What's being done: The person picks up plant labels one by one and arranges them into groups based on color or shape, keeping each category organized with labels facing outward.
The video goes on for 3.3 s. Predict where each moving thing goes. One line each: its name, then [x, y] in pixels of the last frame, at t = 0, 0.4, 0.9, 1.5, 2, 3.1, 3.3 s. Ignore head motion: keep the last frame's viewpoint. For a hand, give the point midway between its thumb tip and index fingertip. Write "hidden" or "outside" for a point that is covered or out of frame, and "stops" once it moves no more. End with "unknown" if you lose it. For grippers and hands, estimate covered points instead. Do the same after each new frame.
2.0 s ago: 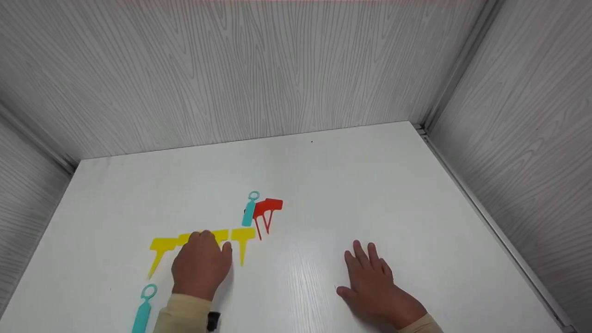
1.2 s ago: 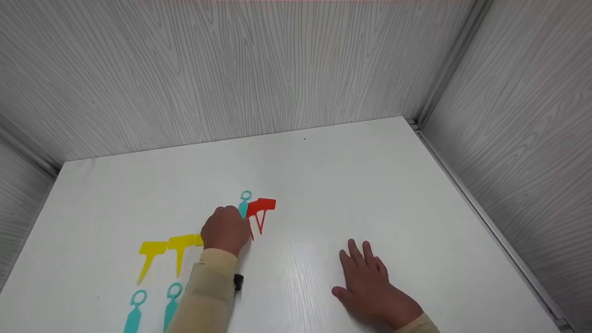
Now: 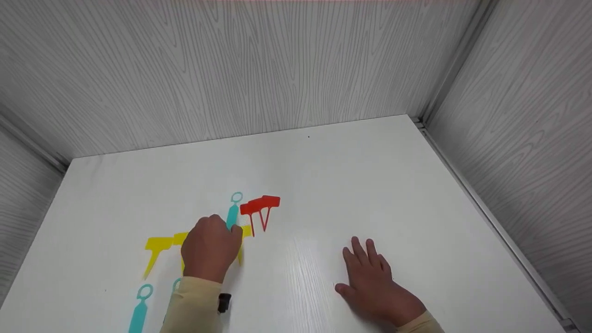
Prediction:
teal ring-top plant label: [233, 213] [228, 257] [228, 286] [229, 293] [228, 292] [230, 297] [230, 297]
left hand: [228, 228] [220, 273] [222, 305] [225, 316] [224, 316] [237, 217] [241, 211]

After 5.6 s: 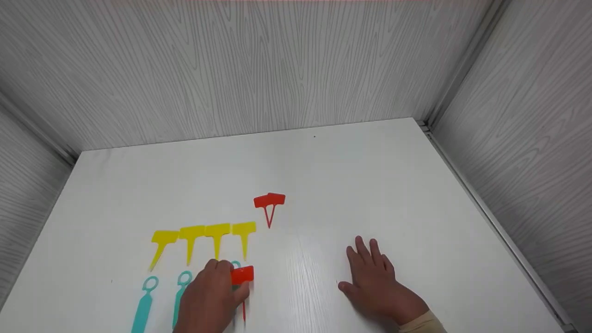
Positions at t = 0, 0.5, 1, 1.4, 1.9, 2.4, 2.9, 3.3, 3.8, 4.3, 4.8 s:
red T-shaped plant label: [277, 202] [277, 202] [277, 202] [277, 202] [277, 202] [277, 202] [277, 202] [276, 200] [272, 202] [288, 218] [297, 251]

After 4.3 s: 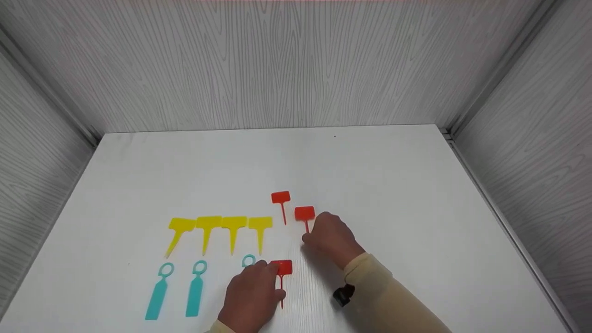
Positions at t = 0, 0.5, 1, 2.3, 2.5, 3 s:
red T-shaped plant label: [305, 216] [313, 251] [314, 267] stops
right hand: [306, 233] [315, 275] [318, 292] [315, 296] [315, 283] [286, 222]

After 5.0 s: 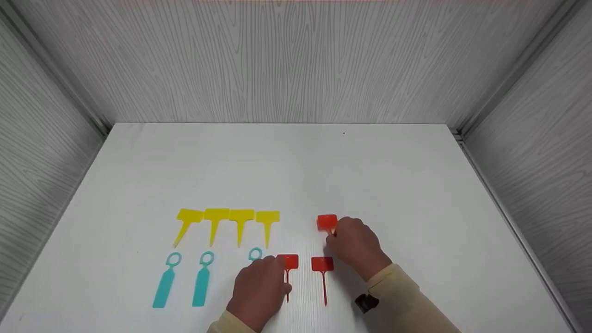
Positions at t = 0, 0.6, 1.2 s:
red T-shaped plant label: [327, 225] [343, 244] [349, 260]
right hand: [328, 237] [345, 258] [351, 277]

